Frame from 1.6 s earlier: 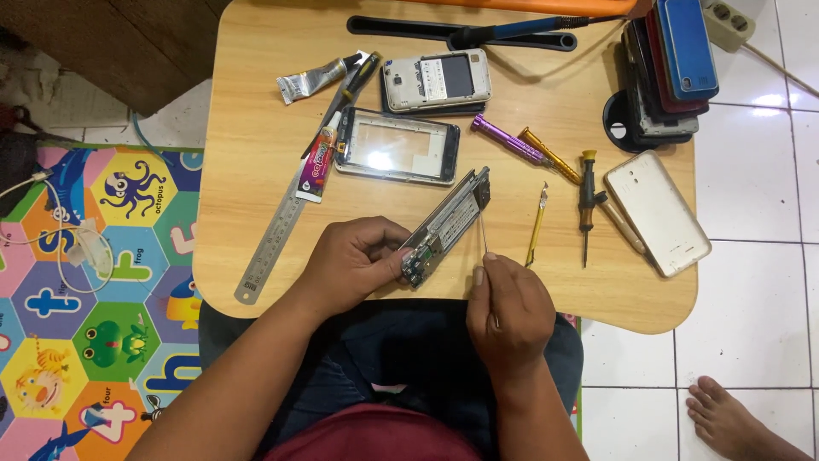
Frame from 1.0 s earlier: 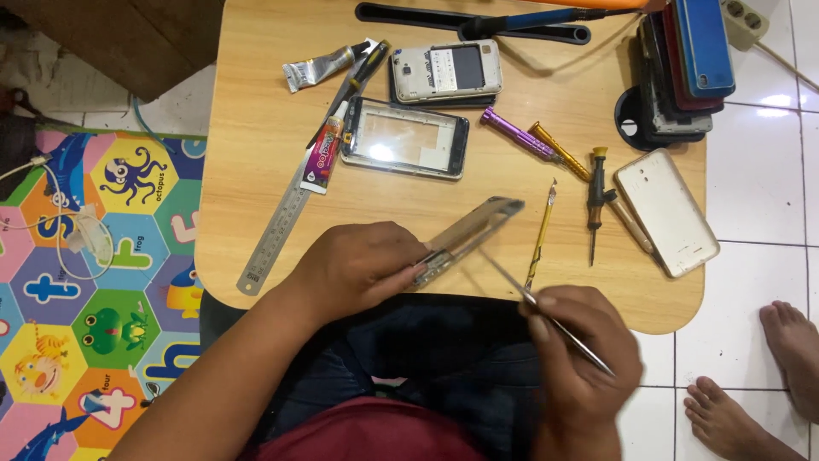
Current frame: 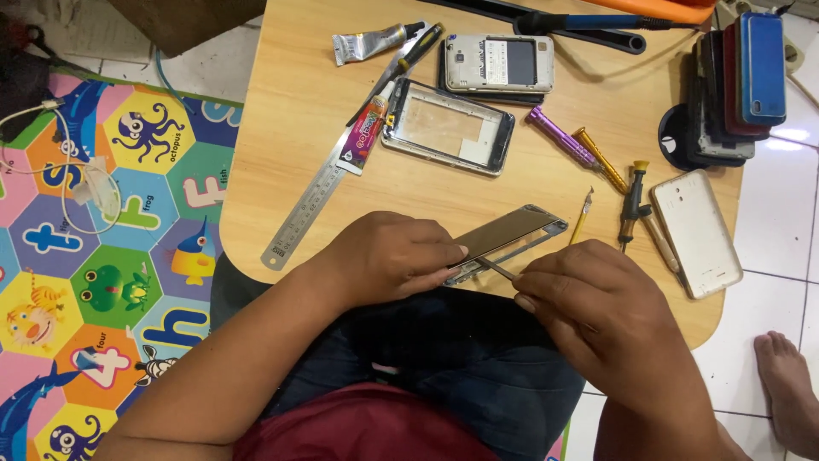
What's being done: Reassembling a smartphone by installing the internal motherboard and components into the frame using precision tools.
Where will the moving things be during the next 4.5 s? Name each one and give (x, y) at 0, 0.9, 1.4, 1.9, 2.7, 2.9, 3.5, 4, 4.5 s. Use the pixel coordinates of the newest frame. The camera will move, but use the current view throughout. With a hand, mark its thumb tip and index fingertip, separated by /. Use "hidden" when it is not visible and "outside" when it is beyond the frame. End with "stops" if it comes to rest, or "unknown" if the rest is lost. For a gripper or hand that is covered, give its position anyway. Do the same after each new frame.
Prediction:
phone chassis with motherboard: (500, 243) (487, 226) (482, 216) (480, 212) (520, 221) (527, 230) (493, 250) (478, 220) (472, 232)
silver tweezers: (505, 273) (570, 305) (492, 296) (493, 297) (636, 266) (581, 295) (549, 272) (531, 206) (549, 199)
left hand: (448, 267)/(460, 252) (433, 224)/(453, 215) (425, 206)/(445, 210) (425, 205)/(446, 206) (438, 251)/(458, 231) (445, 270)/(464, 250) (460, 259)/(466, 257) (432, 228)/(438, 153) (435, 233)/(485, 197)
right hand: (525, 305)/(514, 289) (558, 309)/(561, 289) (490, 315)/(492, 295) (487, 313)/(487, 292) (586, 278)/(610, 256) (542, 277)/(555, 251) (520, 266)/(524, 237) (503, 229)/(512, 200) (528, 222)/(524, 202)

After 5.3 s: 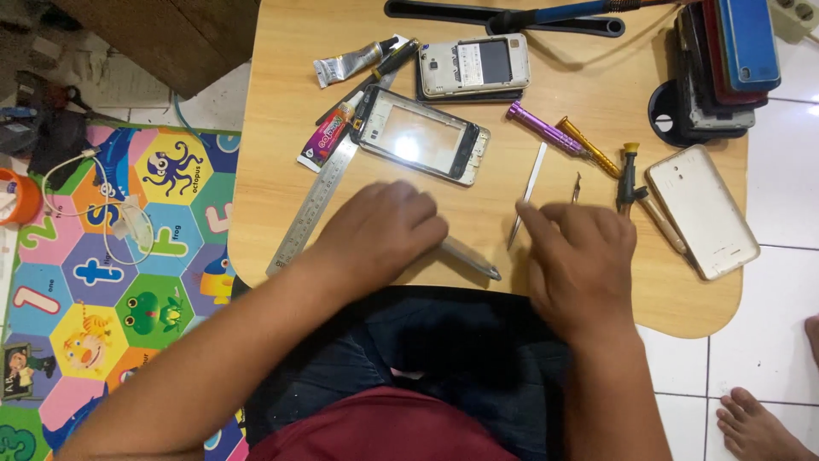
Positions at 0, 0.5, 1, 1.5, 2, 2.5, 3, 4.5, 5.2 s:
phone chassis with motherboard: (458, 252) (435, 266) (448, 268) (446, 234) (442, 237) (466, 238) (449, 246) stops
black screwdriver with yellow cap: (626, 190) (626, 190) (626, 190) (620, 194) (653, 224) (654, 225) (646, 223) (626, 228) (626, 228)
rose-gold screwdriver with black cap: (665, 228) (665, 228) (665, 228) (665, 228) (665, 228) (665, 228) (665, 228) (670, 203) (685, 246)
left hand: (444, 239)/(437, 225) (407, 300)/(419, 269) (415, 293)/(421, 262) (415, 235)/(415, 201) (403, 274)/(412, 214) (459, 276)/(473, 234) (418, 273)/(413, 218) (413, 277)/(412, 226) (413, 277)/(414, 221)
right hand: (523, 238)/(512, 211) (466, 302)/(470, 280) (489, 309)/(489, 278) (612, 223)/(625, 215) (641, 239)/(739, 189) (646, 246)/(739, 205) (631, 249)/(727, 204) (661, 241)/(665, 234) (689, 263)/(764, 223)

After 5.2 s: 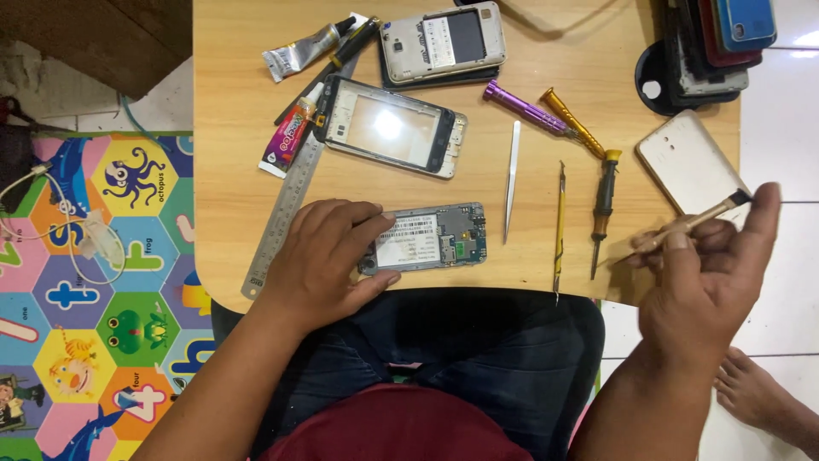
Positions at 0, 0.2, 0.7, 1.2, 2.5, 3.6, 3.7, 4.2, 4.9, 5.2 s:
black screwdriver with yellow cap: (603, 210) (603, 210) (603, 210) (603, 210) (603, 210) (603, 210) (629, 215) (650, 216) (628, 202) (628, 202)
rose-gold screwdriver with black cap: (678, 228) (643, 234) (624, 232) (610, 224) (706, 221) (593, 214) stops
right hand: (681, 234)/(761, 187) (649, 241)/(711, 197) (628, 235)/(698, 212) (601, 233)/(684, 202) (691, 231)/(776, 192) (669, 203)/(688, 178) (632, 217)/(662, 182) (645, 221)/(691, 154) (659, 179)/(670, 158) (623, 164)/(630, 135)

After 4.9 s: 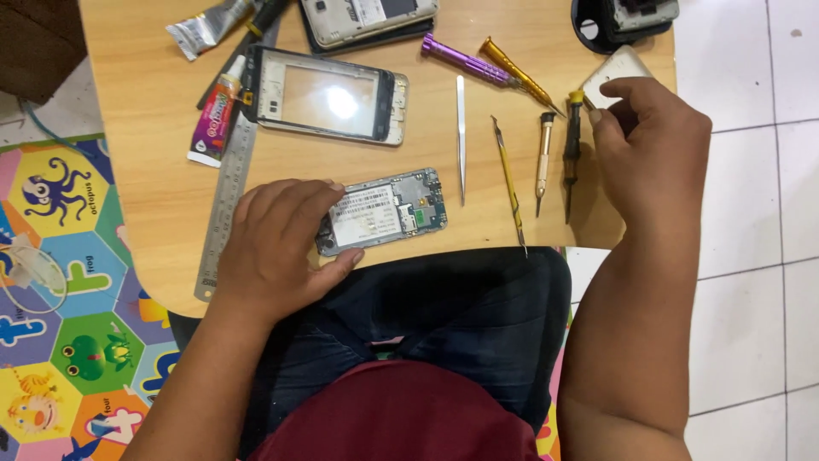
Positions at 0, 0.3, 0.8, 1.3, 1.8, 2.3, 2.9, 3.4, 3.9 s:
purple screwdriver: (471, 65) (471, 65) (432, 42) (547, 132) (515, 183) (508, 180) (506, 178) (497, 170) (493, 172)
right hand: (601, 115)/(608, 91) (564, 104)/(568, 72) (441, 55)/(430, 19) (550, 124)/(593, 57) (499, 183)/(548, 131) (490, 179)/(536, 126) (488, 179)/(537, 127) (475, 172)/(514, 121) (472, 174)/(511, 124)

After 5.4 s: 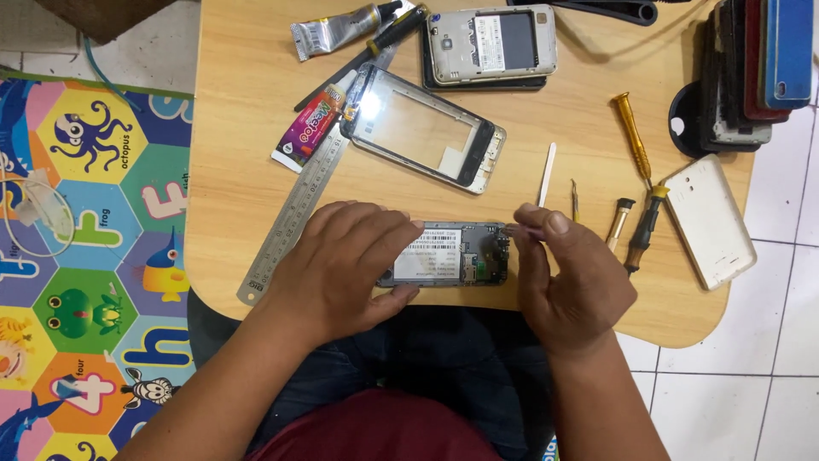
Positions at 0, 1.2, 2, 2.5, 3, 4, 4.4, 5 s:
phone chassis with motherboard: (442, 254) (441, 259) (453, 258) (465, 263) (488, 271) (470, 263) stops
purple screwdriver: (527, 232) (539, 230) (545, 225) (551, 214) (544, 226) (630, 225) (618, 228) (616, 230)
left hand: (410, 285)/(414, 225) (407, 280)/(413, 220) (409, 280)/(414, 217) (429, 259)/(427, 212) (485, 211)/(480, 212) (485, 212)/(487, 205) (542, 224)/(533, 215) (547, 231)/(537, 230)
right hand: (524, 223)/(556, 210) (530, 218)/(573, 213) (532, 212)/(577, 203) (540, 207)/(595, 184) (531, 225)/(582, 197) (624, 225)/(715, 209) (618, 227)/(696, 209) (619, 228)/(692, 207)

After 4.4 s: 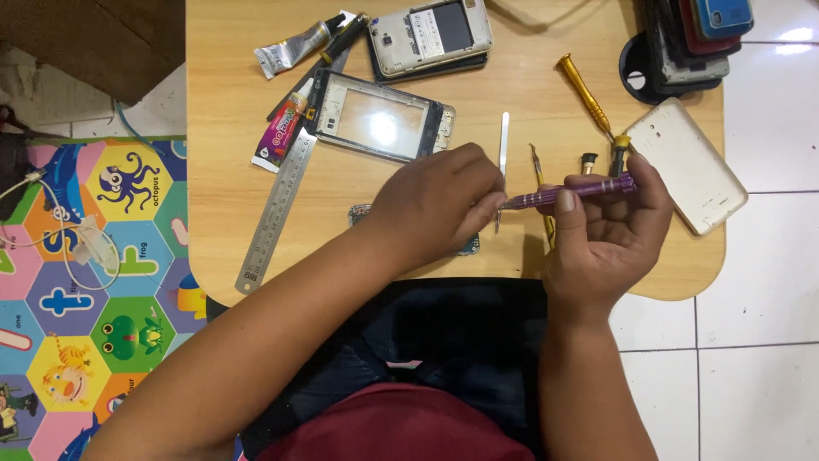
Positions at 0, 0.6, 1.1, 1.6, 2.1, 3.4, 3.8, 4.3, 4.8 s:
purple screwdriver: (568, 192) (569, 195) (570, 199) (573, 238) (549, 230) (538, 248) (543, 243) (538, 225) (529, 206)
left hand: (496, 200)/(487, 193) (501, 205)/(495, 207) (493, 193)/(494, 200) (399, 257)/(382, 193) (402, 268)/(382, 200) (393, 267)/(382, 205) stops
right hand: (570, 192)/(633, 160) (572, 193)/(634, 160) (578, 196)/(640, 164) (581, 240)/(638, 212) (558, 234)/(609, 208) (546, 253)/(594, 231) (548, 251)/(599, 234) (545, 232)/(594, 214) (537, 209)/(585, 191)

